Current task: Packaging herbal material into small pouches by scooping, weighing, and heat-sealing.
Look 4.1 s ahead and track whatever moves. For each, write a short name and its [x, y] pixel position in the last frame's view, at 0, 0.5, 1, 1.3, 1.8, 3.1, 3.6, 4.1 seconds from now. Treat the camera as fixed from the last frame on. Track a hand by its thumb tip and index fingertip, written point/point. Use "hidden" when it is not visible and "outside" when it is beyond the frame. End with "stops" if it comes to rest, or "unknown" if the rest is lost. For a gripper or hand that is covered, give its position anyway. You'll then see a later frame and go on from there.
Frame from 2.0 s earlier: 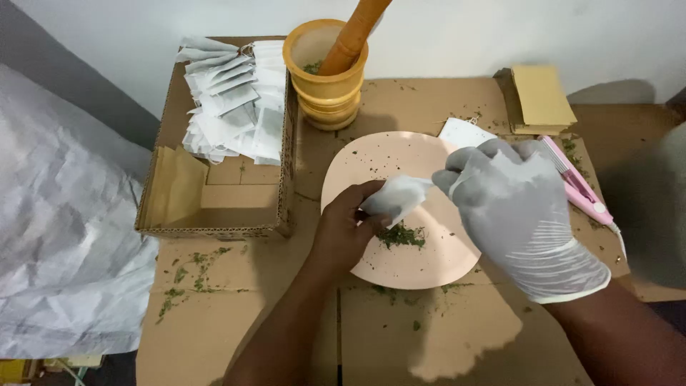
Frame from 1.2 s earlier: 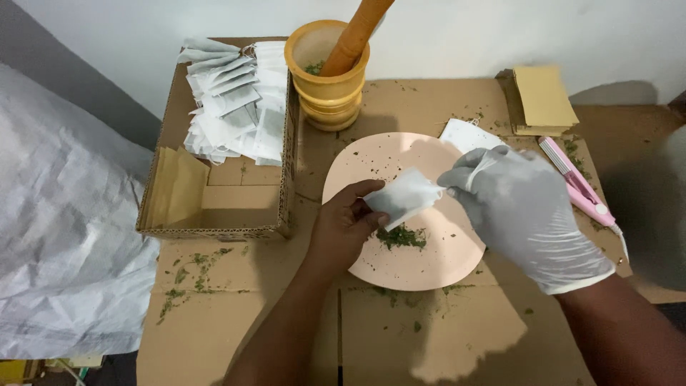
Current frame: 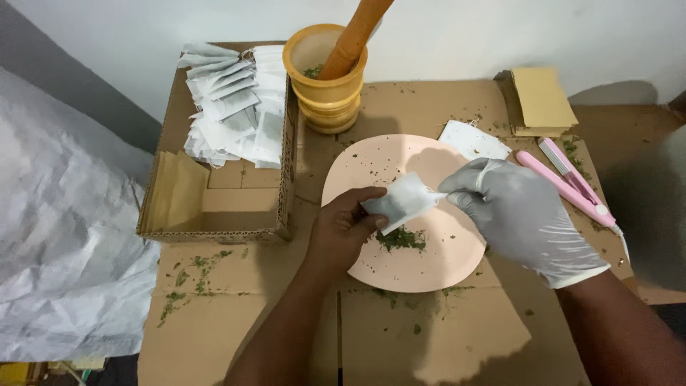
white filter pouch with herbs: [400, 202] [398, 203] [397, 204] [395, 201] [397, 200] [389, 199] [379, 193] [355, 180]
white plastic spoon: [438, 196] [435, 200] [436, 199] [437, 196] [438, 195] [432, 198] [441, 183] [436, 213]
left hand: [382, 224]/[382, 195] [380, 222]/[382, 196] [380, 222]/[381, 195] [379, 217]/[381, 192] [379, 216]/[381, 192] [378, 215]/[373, 188] [372, 208]/[361, 185] [351, 193]/[336, 169]
right hand: [459, 192]/[443, 192] [450, 196]/[440, 195] [455, 197]/[445, 192] [460, 195]/[445, 190] [459, 194]/[448, 190] [450, 199]/[440, 196] [472, 187]/[466, 177] [460, 220]/[454, 214]

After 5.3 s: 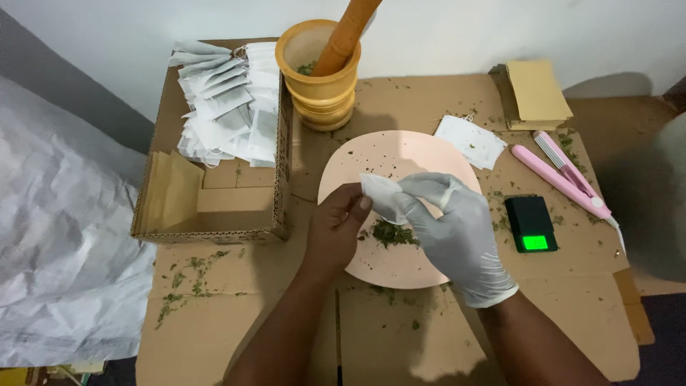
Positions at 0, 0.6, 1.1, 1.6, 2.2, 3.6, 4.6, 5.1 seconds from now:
white filter pouch with herbs: [384, 197] [409, 197] [551, 201] [530, 203] [529, 204] [529, 204] [529, 204] [523, 206]
left hand: [368, 195]/[375, 187] [378, 207]/[380, 195] [377, 209]/[378, 194] [376, 209]/[376, 193] [362, 203]/[362, 183] [350, 198]/[348, 184] [356, 197]/[354, 183] [356, 197]/[357, 182]
right hand: [395, 196]/[398, 187] [425, 199]/[425, 197] [572, 197]/[569, 212] [545, 197]/[541, 191] [590, 199]/[593, 186] [611, 201]/[609, 187] [544, 191]/[549, 165] [536, 194]/[546, 176]

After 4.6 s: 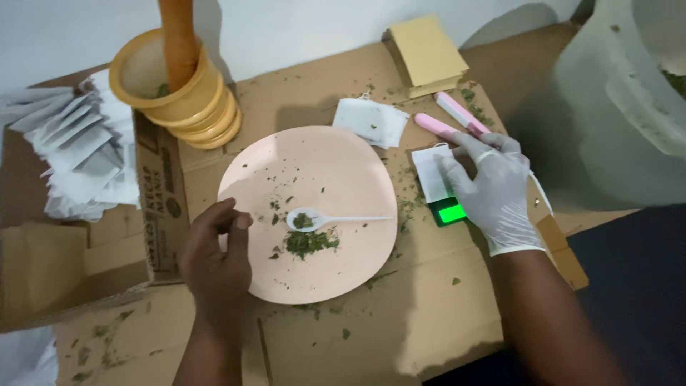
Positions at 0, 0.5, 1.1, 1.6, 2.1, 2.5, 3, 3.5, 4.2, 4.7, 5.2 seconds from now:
white filter pouch with herbs: [434, 174] [437, 175] [417, 182] [326, 217] [277, 222] [260, 217] [264, 218] stops
left hand: [240, 219]/[232, 204] [241, 219]/[235, 203] [249, 219]/[240, 205] [330, 243]/[310, 202] [271, 229]/[266, 225] [255, 221]/[248, 221] [259, 222]/[254, 221] stops
right hand: [447, 157]/[446, 128] [448, 159]/[451, 139] [442, 172]/[457, 148] [348, 216]/[357, 187] [444, 207]/[434, 191] [482, 210]/[467, 203] [486, 213]/[467, 203] [469, 209]/[451, 192] [474, 203]/[453, 190] [472, 205]/[452, 189] [496, 197]/[468, 203]

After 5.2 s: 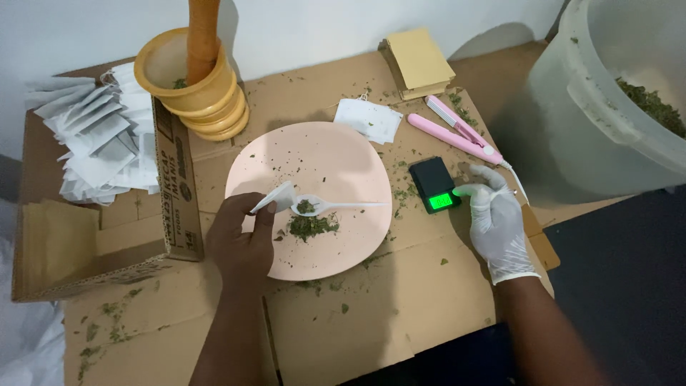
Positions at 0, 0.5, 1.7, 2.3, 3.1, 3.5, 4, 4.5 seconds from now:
white filter pouch with herbs: [275, 198] [276, 198] [280, 199] [289, 202] [419, 163] [433, 166] stops
left hand: [269, 201]/[265, 200] [270, 201]/[266, 199] [274, 203]/[269, 201] [284, 205]/[281, 203] [282, 204]/[285, 198] [282, 203]/[285, 196] [278, 205]/[281, 200] [271, 202]/[275, 199]
right hand: [479, 185]/[455, 192] [479, 185]/[456, 192] [488, 185]/[466, 174] [322, 213]/[319, 187] [435, 158]/[434, 131] [449, 160]/[448, 137] [448, 161]/[447, 141] [476, 162]/[469, 149]

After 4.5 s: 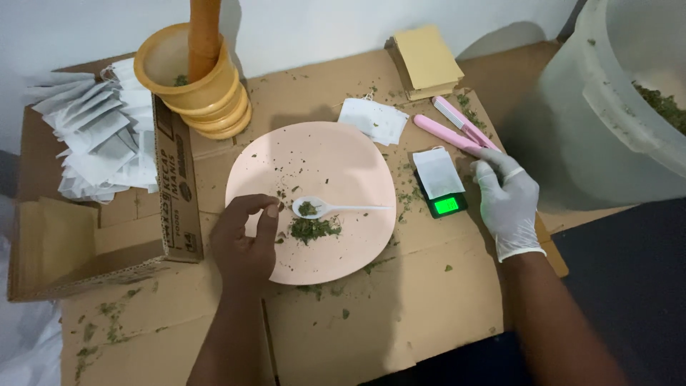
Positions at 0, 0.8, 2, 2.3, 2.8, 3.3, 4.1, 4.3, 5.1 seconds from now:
white filter pouch with herbs: [437, 173] [437, 173] [437, 173] [437, 173] [437, 173] [435, 174] [330, 181] [276, 199] [270, 200]
left hand: [271, 205]/[275, 201] [268, 203]/[272, 199] [269, 205]/[272, 204] [272, 205]/[274, 203] [272, 206]/[275, 202] [271, 205]/[274, 204] [286, 214]/[265, 179] [277, 207]/[258, 181] [250, 198]/[249, 195]
right hand: [482, 165]/[475, 152] [482, 164]/[475, 148] [481, 166]/[474, 149] [475, 167]/[473, 152] [450, 151]/[451, 134] [440, 154]/[438, 137] [347, 164]/[352, 130] [289, 181]/[296, 153] [341, 213]/[342, 194]

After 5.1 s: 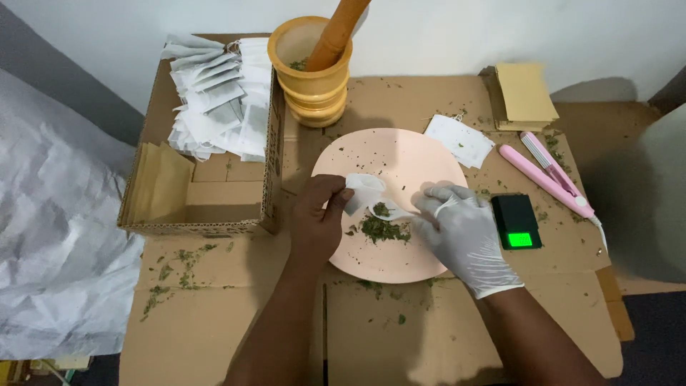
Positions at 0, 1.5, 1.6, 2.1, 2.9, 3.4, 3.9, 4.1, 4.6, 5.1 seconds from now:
white filter pouch with herbs: [362, 193] [378, 212] [379, 212] [381, 214] [382, 215] [380, 211] [381, 203] [373, 194] [356, 188] [387, 201]
white plastic spoon: [401, 213] [426, 191] [427, 189] [426, 186] [425, 186] [425, 183] [430, 181] [438, 178] [419, 206] [481, 219]
left hand: [347, 186]/[346, 183] [366, 206]/[369, 207] [366, 205]/[370, 208] [368, 206]/[373, 210] [371, 207]/[375, 205] [367, 203]/[375, 199] [366, 200]/[369, 191] [357, 197]/[358, 185] [331, 189]/[343, 174] [377, 203]/[375, 192]
right hand: [413, 222]/[417, 204] [462, 210]/[457, 193] [460, 197]/[454, 195] [459, 186]/[452, 182] [456, 190]/[451, 179] [454, 192]/[450, 178] [455, 188]/[451, 178] [458, 186]/[458, 180] [435, 220]/[440, 209] [397, 210]/[398, 203]

